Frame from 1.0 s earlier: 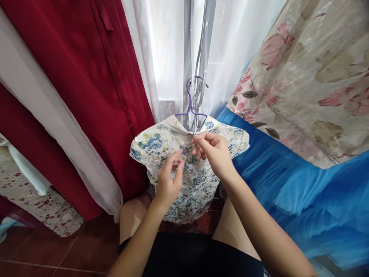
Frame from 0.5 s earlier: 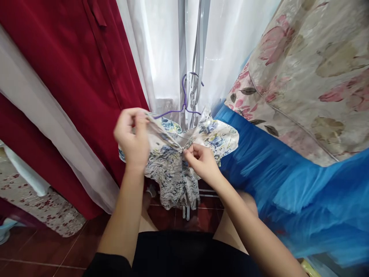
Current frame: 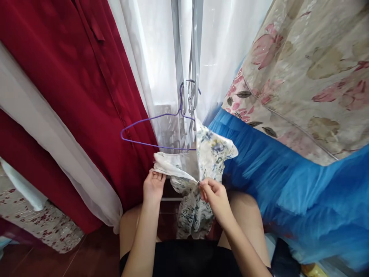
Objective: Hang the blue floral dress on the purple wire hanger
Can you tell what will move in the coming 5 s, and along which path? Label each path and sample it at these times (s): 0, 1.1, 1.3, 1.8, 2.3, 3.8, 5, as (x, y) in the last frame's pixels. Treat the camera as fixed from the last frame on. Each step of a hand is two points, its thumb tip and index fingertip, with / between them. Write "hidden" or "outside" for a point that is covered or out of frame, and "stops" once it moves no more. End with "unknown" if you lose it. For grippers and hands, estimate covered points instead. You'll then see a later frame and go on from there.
blue floral dress: (199, 173) (215, 177) (197, 170) (194, 166) (192, 166) (189, 176) (198, 170)
purple wire hanger: (179, 119) (179, 119) (179, 119) (179, 119) (179, 119) (203, 102) (202, 116)
left hand: (156, 169)/(156, 172) (193, 187)/(192, 190) (171, 174)/(172, 174) (142, 147)/(142, 143) (156, 122)/(151, 117) unknown

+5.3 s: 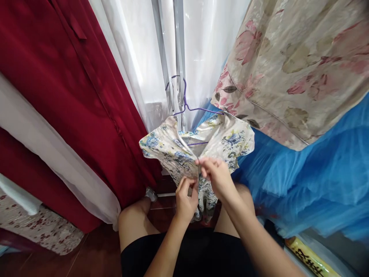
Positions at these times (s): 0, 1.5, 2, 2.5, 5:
blue floral dress: (195, 158) (206, 166) (207, 200) (197, 190) hidden
left hand: (196, 183)/(198, 186) (175, 155)/(176, 158) (219, 170)/(222, 164) (162, 182)/(159, 181) unknown
right hand: (198, 161)/(198, 168) (229, 170)/(227, 174) (208, 181)/(207, 186) (214, 161)/(217, 164) (271, 240)/(227, 197)

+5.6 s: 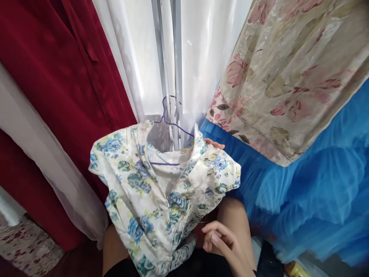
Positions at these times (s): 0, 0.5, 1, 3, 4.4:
blue floral dress: hidden (164, 183) (165, 185) (180, 173) (193, 177)
right hand: (212, 231)/(202, 232) (189, 205)/(187, 209) (183, 198)/(184, 205) (178, 182)/(179, 188) (208, 132)/(209, 134)

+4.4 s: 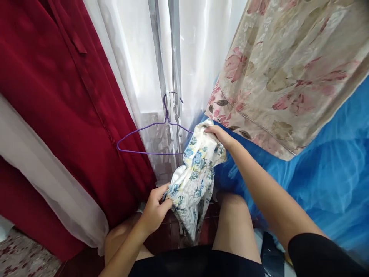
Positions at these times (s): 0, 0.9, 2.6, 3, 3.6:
blue floral dress: (196, 175) (174, 169) (178, 211) (176, 174) (175, 182)
purple wire hanger: (167, 127) (167, 127) (195, 154) (179, 110) (180, 119)
left hand: (172, 199)/(173, 200) (119, 146)/(123, 143) unknown
right hand: (209, 129)/(210, 130) (194, 136)/(189, 135) (239, 171)/(236, 179) (232, 129)/(230, 135) (217, 206)/(216, 202)

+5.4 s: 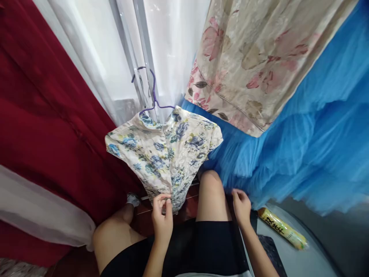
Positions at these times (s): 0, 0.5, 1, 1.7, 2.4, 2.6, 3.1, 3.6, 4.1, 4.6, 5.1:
black smartphone: hidden (269, 215) (267, 218) (237, 196) (225, 194) (228, 196) (223, 194) stops
left hand: (169, 199)/(167, 196) (163, 217)/(158, 213) (167, 217)/(164, 215) (168, 218)/(166, 216) (169, 220)/(167, 217) (169, 220)/(168, 217) (170, 219)/(169, 217) (163, 193)/(163, 191) (159, 134)/(163, 132) (160, 135)/(167, 132) (141, 116)/(144, 116)
right hand: (233, 187)/(232, 190) (258, 207)/(274, 211) (266, 205)/(264, 206) (242, 193)/(228, 192) (230, 187)/(222, 187) (237, 190)/(229, 187) (233, 188)/(225, 185) (243, 183)/(234, 182) (160, 153)/(158, 147) (168, 127)/(163, 141) (164, 138)/(164, 148)

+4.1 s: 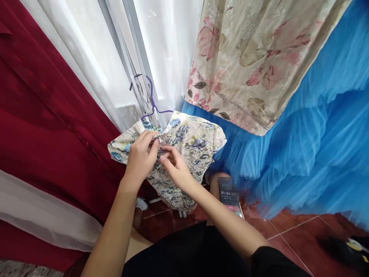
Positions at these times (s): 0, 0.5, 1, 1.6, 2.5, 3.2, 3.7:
blue floral dress: (173, 154) (170, 160) (167, 160) (171, 165) (173, 231) (188, 221) (194, 212)
left hand: (158, 140)/(162, 137) (159, 141)/(166, 137) (138, 125)/(142, 123) (124, 174)/(127, 177) (168, 192)/(171, 188) (183, 236)/(181, 227) (171, 236)/(168, 236)
right hand: (160, 158)/(159, 152) (167, 132)/(163, 146) (164, 143)/(165, 153) (177, 170)/(177, 180) (171, 216)/(175, 226) (178, 197)/(186, 199) (203, 176)/(204, 179)

